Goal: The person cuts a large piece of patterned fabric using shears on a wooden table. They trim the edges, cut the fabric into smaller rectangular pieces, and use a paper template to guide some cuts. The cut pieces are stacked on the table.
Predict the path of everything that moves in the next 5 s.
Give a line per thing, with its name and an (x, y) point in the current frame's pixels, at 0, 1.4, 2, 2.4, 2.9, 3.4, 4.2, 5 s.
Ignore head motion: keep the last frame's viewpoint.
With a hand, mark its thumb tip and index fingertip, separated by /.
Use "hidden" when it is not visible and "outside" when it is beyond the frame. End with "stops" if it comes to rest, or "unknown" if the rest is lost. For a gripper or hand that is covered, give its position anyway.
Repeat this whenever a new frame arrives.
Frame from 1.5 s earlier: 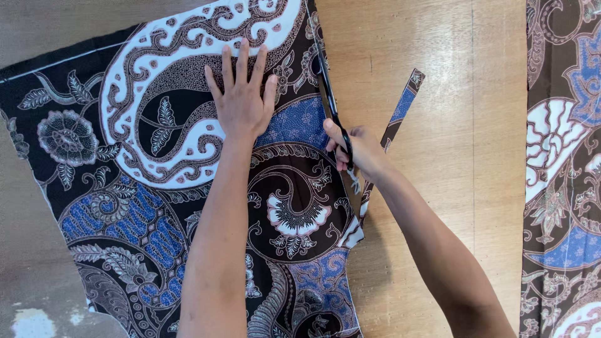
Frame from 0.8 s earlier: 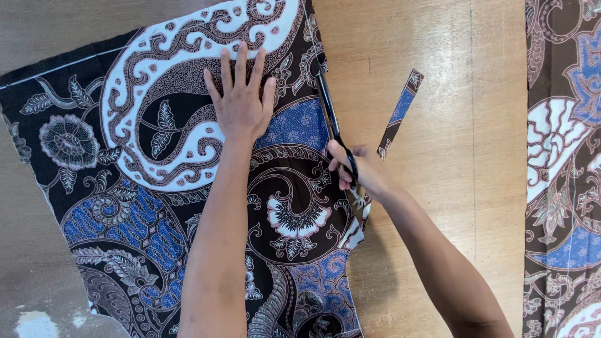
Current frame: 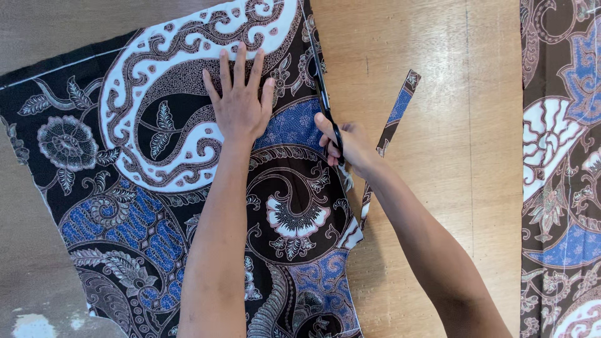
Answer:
brown, blue and white batik fabric panel: (183, 188) (183, 188) (183, 188) (183, 188) (183, 188) (183, 188) (209, 208) (191, 263)
black tailor's shears: (330, 117) (317, 58) (429, 201) (441, 238) (359, 287) outside outside outside
blue and brown fabric offcut strip: (389, 130) (389, 130) (389, 130) (396, 317) outside hidden hidden hidden
left hand: (270, 81)/(259, 49) (267, 82)/(256, 51) (369, 111)/(354, 71) (392, 303)/(399, 299) outside outside (176, 327)/(180, 322) outside
right hand: (319, 117)/(325, 145) (300, 53)/(312, 88) (419, 214)/(412, 230) (433, 253)/(422, 262) (352, 301)/(349, 308) outside outside outside

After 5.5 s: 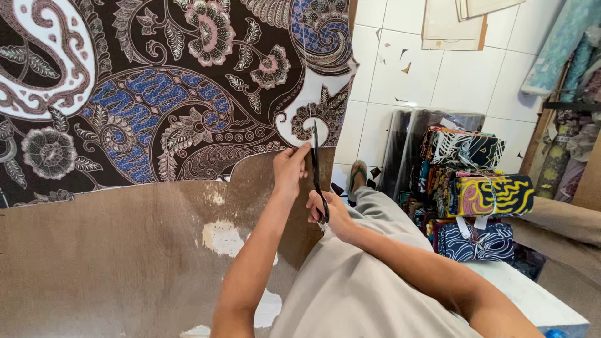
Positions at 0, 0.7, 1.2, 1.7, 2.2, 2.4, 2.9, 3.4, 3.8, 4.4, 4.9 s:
brown, blue and white batik fabric panel: (160, 52) (174, 46) (174, 36) (176, 41) (175, 41) (177, 38) (169, 31) (160, 31) stops
black tailor's shears: (317, 183) (320, 185) (322, 157) (322, 132) (319, 94) (318, 87) (316, 65) (312, 43) (308, 8) outside outside
left hand: (307, 145)/(304, 157) (305, 145)/(302, 159) (311, 144)/(304, 159) (311, 144)/(309, 158) (312, 145)/(312, 157) (313, 146)/(312, 157) (321, 155)/(314, 144) (317, 153)/(320, 130) stops
right hand: (312, 193)/(311, 209) (314, 198)/(317, 216) (316, 171)/(318, 189) (318, 144)/(319, 165) (317, 110)/(317, 134) (314, 103)/(317, 128) (314, 84)/(315, 114) (311, 55)/(313, 86) (307, 29)/(309, 63) outside/(312, 20) outside

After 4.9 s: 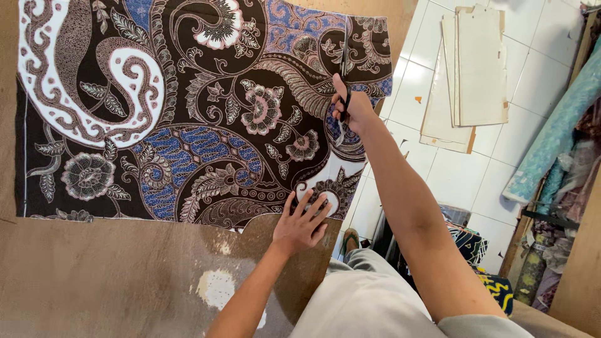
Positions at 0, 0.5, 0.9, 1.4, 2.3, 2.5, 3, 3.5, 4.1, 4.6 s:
brown, blue and white batik fabric panel: (205, 108) (205, 96) (222, 81) (222, 81) (234, 46) (245, 44) (251, 47) (252, 45) (243, 39) (247, 79)
black tailor's shears: (343, 75) (367, 100) outside outside outside stops
left hand: (324, 224)/(330, 204) (324, 222)/(328, 200) (306, 196)/(297, 189) (349, 173)/(335, 178) (348, 156)/(346, 156) (352, 152)/(345, 161) (308, 162)/(311, 154) (323, 159)/(327, 162) (359, 74)/(352, 68) (346, 155)/(339, 145)
right hand: (337, 74)/(336, 101) (354, 107)/(353, 126) (396, 3)/outside outside outside outside outside outside outside (366, 13)/(361, 4)

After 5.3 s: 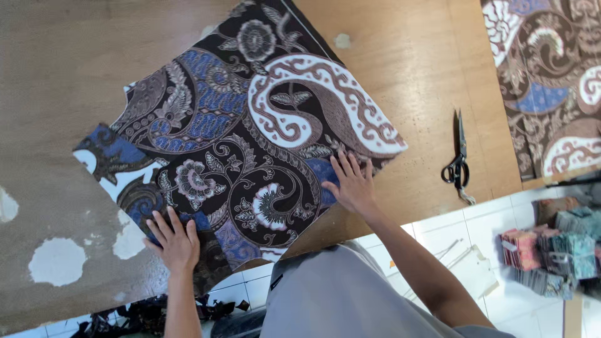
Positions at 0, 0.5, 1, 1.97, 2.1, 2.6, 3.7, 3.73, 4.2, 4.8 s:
brown, blue and white batik fabric panel: (239, 146) (248, 142) (256, 141) stops
black tailor's shears: (459, 158) (472, 157) (474, 185) (455, 207) (454, 202) (449, 181) (432, 134) (431, 133) (428, 116) (411, 92)
left hand: (190, 221)/(168, 206) (324, 197)/(321, 174) (403, 178)/(407, 157) (404, 180)/(407, 158) (406, 180)/(405, 156) (405, 179)/(402, 160) (402, 179)/(400, 162) (402, 179)/(400, 162) (401, 179)/(398, 162) (408, 185)/(414, 166)
right hand: (323, 183)/(333, 156) (450, 177)/(465, 165) (444, 213)/(448, 218) (433, 240)/(442, 252) (430, 232)/(437, 245) (422, 213)/(433, 227) (407, 169)/(410, 182) (406, 168)/(410, 182) (400, 149)/(407, 165) (384, 121)/(390, 139)

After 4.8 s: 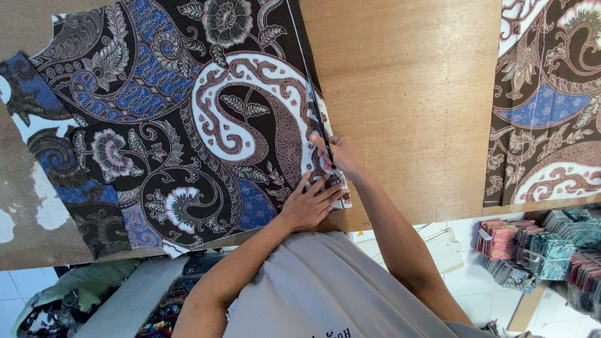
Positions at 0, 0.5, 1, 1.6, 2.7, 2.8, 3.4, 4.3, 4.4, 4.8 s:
brown, blue and white batik fabric panel: (178, 130) (178, 130) (178, 130) (178, 130) (178, 130) (178, 130) (203, 110) (173, 87) (170, 64) (150, 86)
black tailor's shears: (322, 130) (319, 101) (309, 60) (300, 28) (385, 88) (408, 117) (417, 121) (435, 119) stops
left hand: (332, 209)/(343, 190) (331, 205)/(343, 189) (331, 203)/(344, 187) (332, 200)/(343, 184) (331, 192)/(339, 171) (332, 192)/(340, 172) (114, 215)/(99, 212) (104, 212)/(107, 213) (162, 232)/(164, 229) (141, 224)/(144, 215)
right hand: (315, 137)/(323, 156) (310, 110)/(319, 130) (304, 72)/(313, 97) (291, 42)/(305, 69) (368, 116)/(387, 133) (389, 134)/(409, 148) (392, 142)/(407, 141) (179, 86)/(184, 53) (182, 30)/(186, 2) (207, 229)/(199, 214)

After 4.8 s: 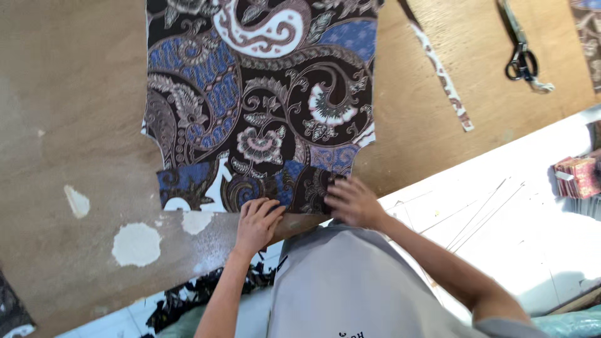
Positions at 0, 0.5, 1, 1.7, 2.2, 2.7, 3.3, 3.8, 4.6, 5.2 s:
brown, blue and white batik fabric panel: (261, 99) (250, 98) (277, 95) (277, 142) (274, 132) (293, 130) (217, 175) (220, 172) (239, 161) (245, 52)
left hand: (278, 218)/(280, 209) (280, 213)/(279, 210) (192, 213)/(205, 198) (173, 126)/(175, 119) (191, 117)/(167, 101) (238, 191)/(224, 174) (249, 213)/(266, 203) (197, 226)/(202, 220) (240, 268)/(237, 267) (115, 252)/(96, 250)
right hand: (335, 212)/(326, 198) (337, 219)/(328, 192) (378, 204)/(359, 192) (349, 84)/(347, 81) (365, 90)/(373, 76) (398, 165)/(417, 157) (212, 197)/(208, 176) (257, 240)/(254, 220) (271, 208)/(248, 189) (213, 104)/(226, 76)

